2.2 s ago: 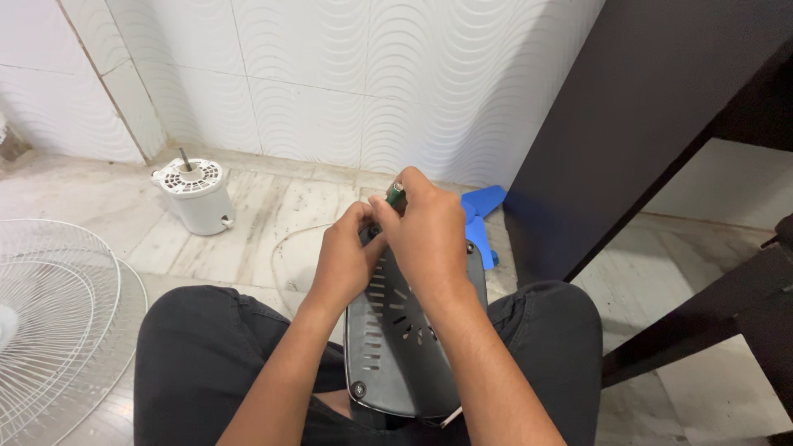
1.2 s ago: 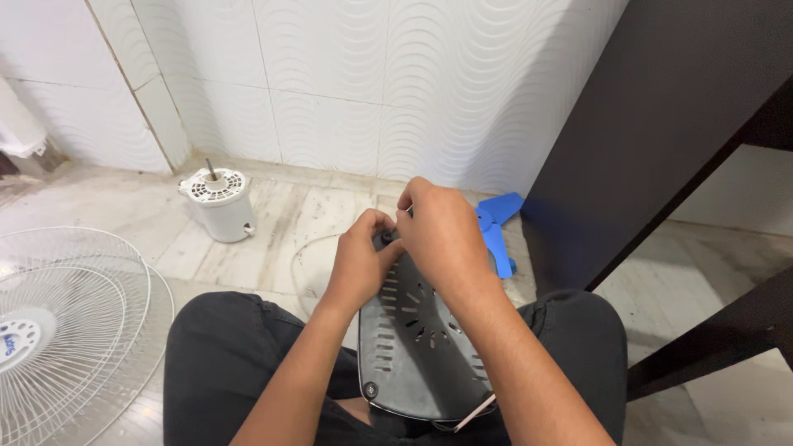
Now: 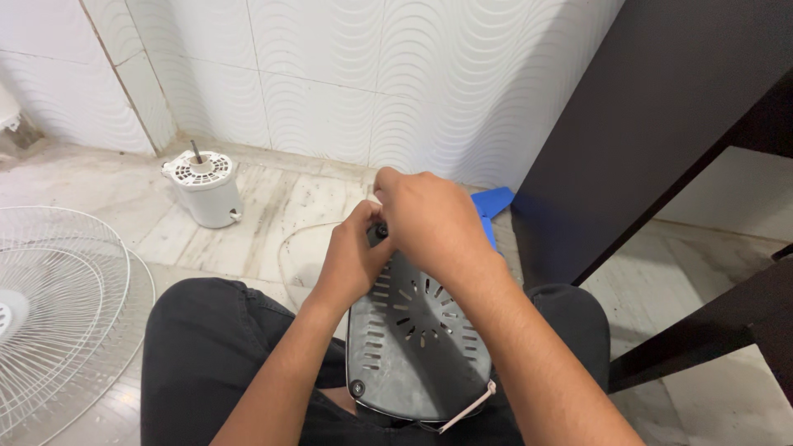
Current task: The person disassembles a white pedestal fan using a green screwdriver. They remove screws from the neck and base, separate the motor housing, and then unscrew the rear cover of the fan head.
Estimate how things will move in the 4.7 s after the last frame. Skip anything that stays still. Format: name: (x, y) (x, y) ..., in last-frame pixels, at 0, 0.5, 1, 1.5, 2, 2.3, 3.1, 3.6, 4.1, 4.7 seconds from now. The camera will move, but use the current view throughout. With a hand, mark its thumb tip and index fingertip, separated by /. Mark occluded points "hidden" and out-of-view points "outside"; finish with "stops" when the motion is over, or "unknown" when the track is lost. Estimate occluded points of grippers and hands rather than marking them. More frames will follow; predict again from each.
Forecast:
right hand: (382, 201)/(393, 199) (381, 199)/(386, 189) (381, 199)/(376, 167) (400, 180)/(411, 179) (386, 197)/(397, 182) (391, 193)/(394, 181) (386, 196)/(388, 169) (384, 199)/(400, 185) (389, 196)/(404, 193) (389, 202)/(396, 193)

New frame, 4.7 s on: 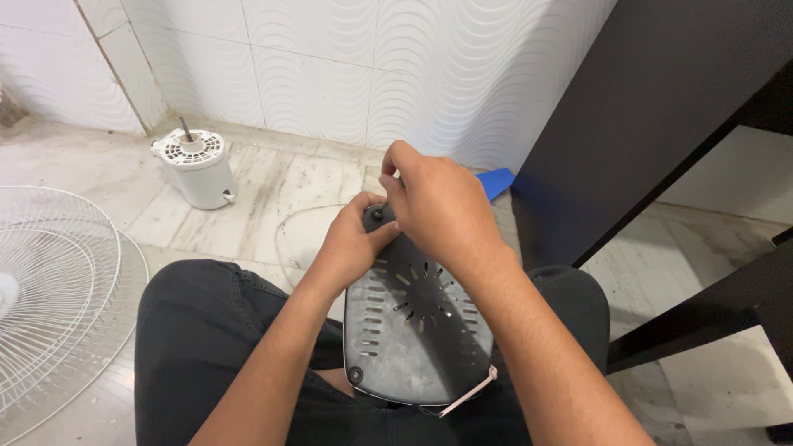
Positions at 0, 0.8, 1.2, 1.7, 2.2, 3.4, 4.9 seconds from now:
right hand: (385, 182)/(392, 172) (386, 189)/(377, 166) (389, 182)/(400, 185) (384, 188)/(391, 186) (385, 192)/(376, 159) (386, 192)/(370, 162) (384, 173)/(390, 170)

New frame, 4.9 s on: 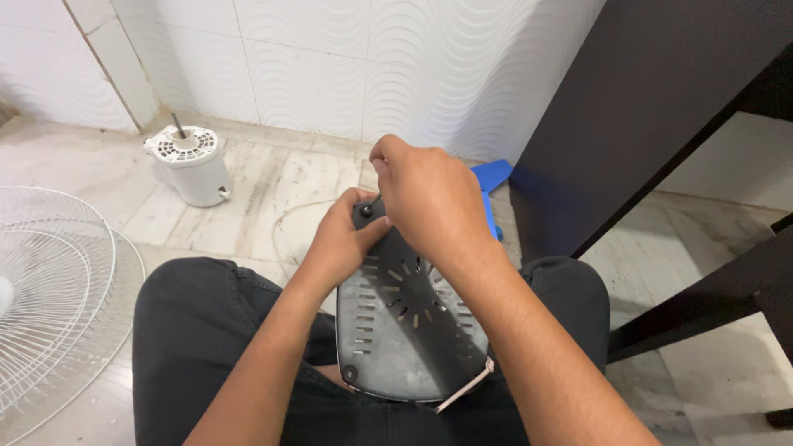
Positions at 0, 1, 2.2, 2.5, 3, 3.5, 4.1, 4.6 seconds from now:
green screwdriver: hidden hidden hidden hidden hidden (418, 181) (401, 183) (418, 181)
right hand: (378, 165)/(385, 161) (383, 175)/(377, 165) (391, 182)/(382, 161) (384, 184)/(385, 166) (389, 194)/(369, 165) (398, 184)/(431, 147) (392, 197)/(394, 181) (399, 189)/(404, 163)

